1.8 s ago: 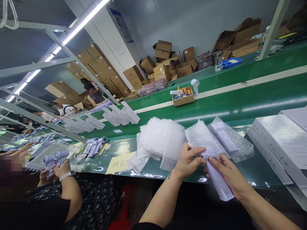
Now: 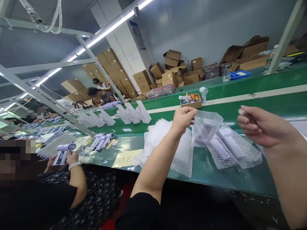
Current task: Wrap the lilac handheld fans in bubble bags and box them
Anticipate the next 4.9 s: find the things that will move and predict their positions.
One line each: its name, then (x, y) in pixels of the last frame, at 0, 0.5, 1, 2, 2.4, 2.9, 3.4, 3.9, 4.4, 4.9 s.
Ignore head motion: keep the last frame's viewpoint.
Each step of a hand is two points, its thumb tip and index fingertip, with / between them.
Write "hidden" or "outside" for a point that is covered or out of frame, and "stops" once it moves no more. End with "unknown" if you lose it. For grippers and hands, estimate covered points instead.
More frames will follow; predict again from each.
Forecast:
lilac handheld fan: (205, 130) (203, 140) (201, 146) (201, 140) (201, 140) (201, 140) (201, 140) (199, 139) (199, 139) (210, 133)
clear bubble bag: (206, 128) (202, 139) (200, 146) (200, 139) (200, 139) (200, 139) (200, 139) (198, 138) (198, 138) (210, 136)
clear bubble bag: (143, 157) (143, 157) (139, 170) (193, 149) (184, 156) (199, 154) (182, 148) (186, 178) (188, 151) (194, 160)
left hand: (198, 112)/(198, 114) (163, 151)/(167, 146) (135, 168)/(139, 165) (183, 160)/(181, 161) (170, 150)/(171, 147) (199, 170)/(198, 166) (165, 151)/(164, 150) (179, 163)/(179, 162) (193, 164)/(192, 161) (186, 180)/(193, 168)

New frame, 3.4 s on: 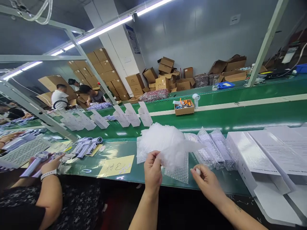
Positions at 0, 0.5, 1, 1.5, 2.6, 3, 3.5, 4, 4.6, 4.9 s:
lilac handheld fan: (198, 148) (194, 143) (195, 143) (206, 137) (172, 115) (163, 121) (152, 108) (146, 103) (159, 108) (164, 110)
clear bubble bag: (197, 147) (193, 142) (194, 142) (205, 139) (172, 115) (163, 121) (152, 108) (146, 103) (159, 107) (164, 109)
clear bubble bag: (178, 152) (183, 184) (183, 155) (188, 165) hidden hidden hidden hidden hidden hidden
white product box: (145, 115) (145, 115) (145, 115) (145, 115) (145, 115) (145, 115) (152, 116) (157, 116) (161, 116) (166, 114)
left hand: (161, 156)/(160, 155) (176, 169)/(176, 167) (188, 169)/(187, 166) (181, 186)/(188, 173) (135, 126)/(137, 132) (146, 122)/(152, 127) (149, 115)/(146, 112) (141, 105)/(141, 105) (162, 104)/(162, 100) (164, 111)/(163, 111)
right hand: (192, 171)/(195, 176) (200, 148)/(198, 142) (199, 148)/(201, 146) (201, 134)/(206, 137) (172, 116)/(172, 118) (165, 122)/(163, 125) (152, 109)/(150, 110) (157, 115)/(158, 106) (162, 115)/(162, 107) (167, 115)/(167, 106)

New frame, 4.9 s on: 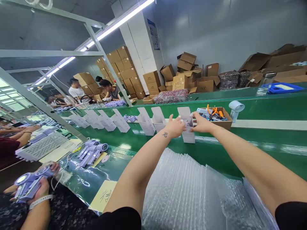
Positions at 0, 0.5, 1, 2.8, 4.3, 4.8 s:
lilac handheld fan: (188, 127) (229, 127) (232, 128) hidden hidden hidden
clear bubble bag: (188, 125) (229, 125) (232, 125) hidden hidden hidden
bubble-wrapped lilac fan: hidden (274, 208) (266, 205) (180, 108) hidden hidden
bubble-wrapped lilac fan: outside outside outside hidden outside (260, 195)
clear bubble bag: hidden outside outside hidden outside (224, 214)
white product box: (188, 128) (225, 130) (228, 131) (256, 128) stops
white product box: (159, 119) (159, 119) (159, 119) (183, 132) (198, 135) (198, 135)
left hand: (186, 125)/(184, 125) outside outside (175, 107)/(176, 100) outside outside/(229, 176)
right hand: (190, 131)/(190, 117) (236, 136)/(235, 119) (243, 122)/(240, 114) (188, 132)/(188, 115) (265, 226)/(250, 212) (271, 197)/(253, 188)

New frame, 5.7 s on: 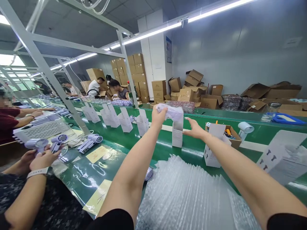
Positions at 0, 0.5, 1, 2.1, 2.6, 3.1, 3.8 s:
bubble-wrapped lilac fan: (171, 113) (182, 120) (183, 125) hidden hidden hidden hidden
clear bubble bag: outside outside outside outside outside (241, 229) outside
lilac handheld fan: (149, 174) (149, 174) (149, 174) (139, 177) hidden hidden hidden
white product box: (178, 135) (180, 137) (182, 138) (183, 140) (280, 174) stops
left hand: (167, 109)/(163, 106) (181, 114)/(178, 111) (185, 120)/(182, 118) (142, 185)/(136, 184) outside outside unknown
right hand: (183, 133)/(185, 119) (182, 133)/(186, 125) (183, 135)/(187, 126) (189, 144)/(193, 142) outside unknown

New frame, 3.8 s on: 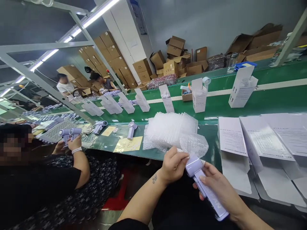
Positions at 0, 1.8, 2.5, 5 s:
clear bubble bag: (193, 146) (189, 128) (154, 98) hidden
lilac handheld fan: (205, 185) (193, 125) (113, 88) hidden
lilac handheld fan: (131, 130) (131, 130) hidden (159, 114)
left hand: (186, 158)/(189, 156) (179, 116)/(175, 111) (139, 93)/(138, 91) (154, 114)/(159, 115)
right hand: (200, 172)/(197, 161) (193, 125)/(194, 129) (140, 83)/(140, 85) (152, 109)/(155, 111)

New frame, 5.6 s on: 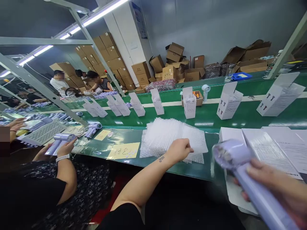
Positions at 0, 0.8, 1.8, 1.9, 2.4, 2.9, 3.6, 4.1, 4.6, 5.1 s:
lilac handheld fan: (249, 182) (221, 195) (219, 192) (216, 192) (206, 181) (167, 129) (124, 100) (134, 94) (142, 96) (143, 102)
clear bubble bag: (196, 142) (202, 153) (199, 139) (199, 141) (195, 161) (183, 123) (129, 101) (139, 94) (147, 96) (148, 102)
white product box: (157, 102) (157, 102) (157, 102) (157, 102) (157, 102) (157, 102) (157, 102) (149, 108) (149, 108) (150, 104)
left hand: (192, 150)/(190, 150) (193, 157)/(195, 157) (190, 167)/(191, 159) (192, 166)/(191, 161) (196, 171)/(199, 171) (172, 109)/(168, 113) (123, 99)/(122, 99) (134, 92)/(133, 93) (149, 98)/(148, 98) (135, 128)/(128, 131)
right hand: (236, 174)/(226, 164) (208, 174)/(207, 154) (208, 165)/(205, 158) (206, 164)/(204, 159) (199, 159)/(199, 158) (190, 112)/(186, 106) (146, 99)/(145, 94) (149, 105)/(149, 99) (149, 106)/(149, 98) (150, 103)/(151, 95)

